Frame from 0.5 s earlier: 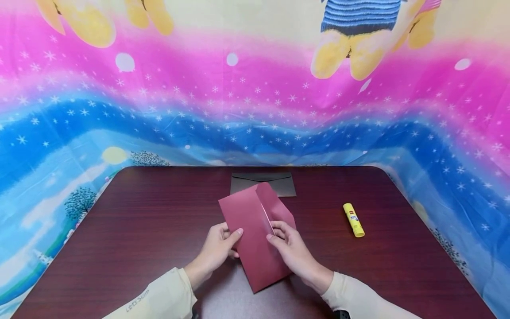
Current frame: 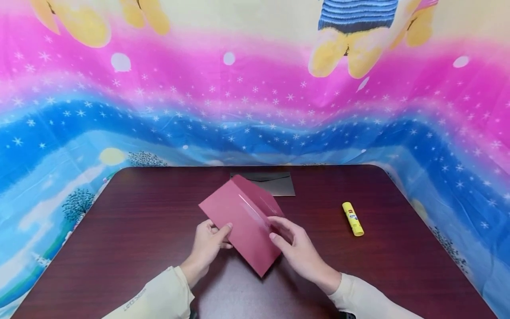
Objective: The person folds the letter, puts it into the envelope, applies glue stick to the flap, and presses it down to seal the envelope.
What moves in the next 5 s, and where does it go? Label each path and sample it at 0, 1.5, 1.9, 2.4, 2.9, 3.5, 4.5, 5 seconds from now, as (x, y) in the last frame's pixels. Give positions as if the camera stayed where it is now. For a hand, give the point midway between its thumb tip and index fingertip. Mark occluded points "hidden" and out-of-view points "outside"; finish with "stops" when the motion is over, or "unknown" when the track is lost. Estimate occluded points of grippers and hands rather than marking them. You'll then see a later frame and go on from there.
red envelope: (246, 223) (253, 233) (254, 238) stops
left hand: (234, 226) (219, 231) (218, 240) (218, 241) (227, 242) (234, 250) (247, 246) (257, 251)
right hand: (272, 226) (289, 234) (289, 234) (290, 227) (284, 240) (287, 248) (316, 231) (340, 217)

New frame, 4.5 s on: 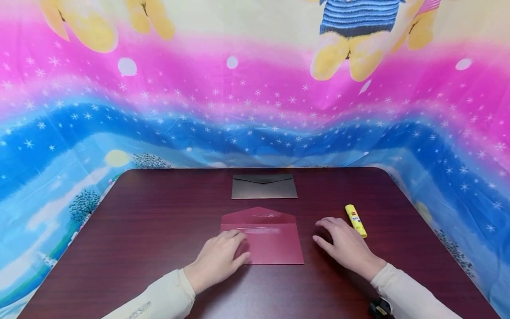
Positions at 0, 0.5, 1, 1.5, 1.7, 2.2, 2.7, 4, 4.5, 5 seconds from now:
yellow glue stick: (355, 221) (355, 221) (353, 220) (348, 219) (341, 219) (315, 227) (290, 233) (261, 244) stops
yellow glue stick cap: (350, 209) (350, 209) (349, 209) (339, 209) (332, 210) (306, 219) (281, 226) (249, 238) stops
left hand: (250, 247) (259, 252) (262, 256) (262, 256) (261, 254) (254, 247) (248, 237) (262, 245) stops
right hand: (318, 233) (342, 219) (357, 220) (354, 224) (347, 223) (323, 229) (298, 236) (269, 250) stops

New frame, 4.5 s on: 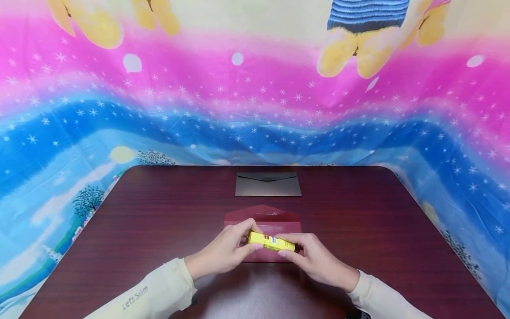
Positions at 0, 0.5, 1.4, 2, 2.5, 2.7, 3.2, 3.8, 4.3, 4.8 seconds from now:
yellow glue stick: (272, 242) (272, 242) (272, 242) (269, 246) (268, 248) (269, 247) (276, 237) (284, 231) (287, 230) (289, 229)
yellow glue stick cap: (254, 237) (254, 236) hidden hidden hidden hidden (252, 236) (241, 221) (219, 213) (203, 210)
left hand: (264, 246) (266, 244) (267, 244) (265, 250) (264, 255) (267, 255) (264, 237) (247, 223) (225, 215) (208, 212)
right hand: (276, 248) (275, 249) (274, 246) (269, 250) (268, 254) (269, 251) (279, 240) (288, 234) (292, 234) (293, 233)

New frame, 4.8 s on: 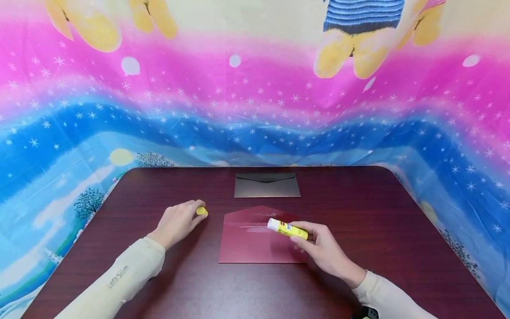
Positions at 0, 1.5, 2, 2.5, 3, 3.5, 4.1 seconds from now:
yellow glue stick: (288, 229) (290, 227) (285, 230) (280, 226) (269, 230) stops
left hand: (207, 214) (209, 208) (227, 210) (263, 232) (271, 229) stops
right hand: (291, 234) (293, 233) (289, 233) (282, 233) (275, 238) (280, 237) (282, 239)

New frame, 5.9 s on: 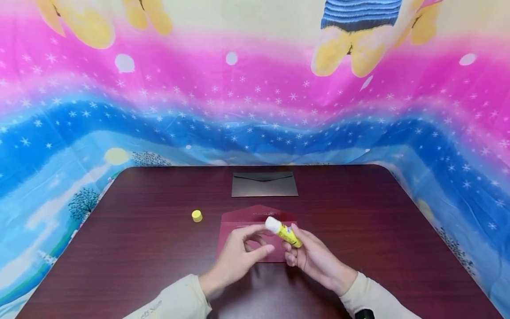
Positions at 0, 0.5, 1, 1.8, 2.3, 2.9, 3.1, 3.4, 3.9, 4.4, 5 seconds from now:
yellow glue stick: (283, 232) (297, 221) (294, 219) (276, 213) (256, 218) (250, 218) (250, 218) (252, 219) (255, 218) (258, 218) (267, 219)
left hand: (275, 238) (241, 238) (236, 246) stops
right hand: (290, 231) (303, 220) (301, 217) (278, 213) (256, 219) (250, 221) (251, 221) (252, 220) (255, 220) (259, 220) (268, 220)

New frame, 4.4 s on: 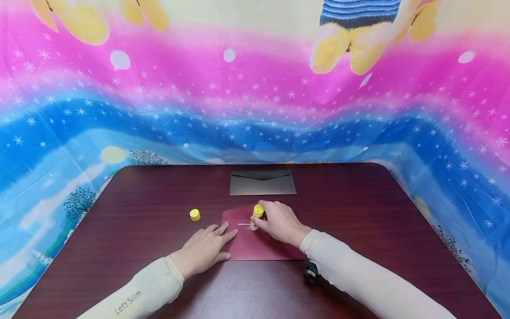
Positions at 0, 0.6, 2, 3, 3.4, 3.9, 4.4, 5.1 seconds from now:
yellow glue stick: (257, 217) (265, 217) (276, 210) (262, 222) (264, 223) (273, 219) (264, 220) (270, 221)
right hand: (257, 219) (266, 219) (278, 211) (261, 225) (264, 226) (272, 221) (264, 218) (270, 220)

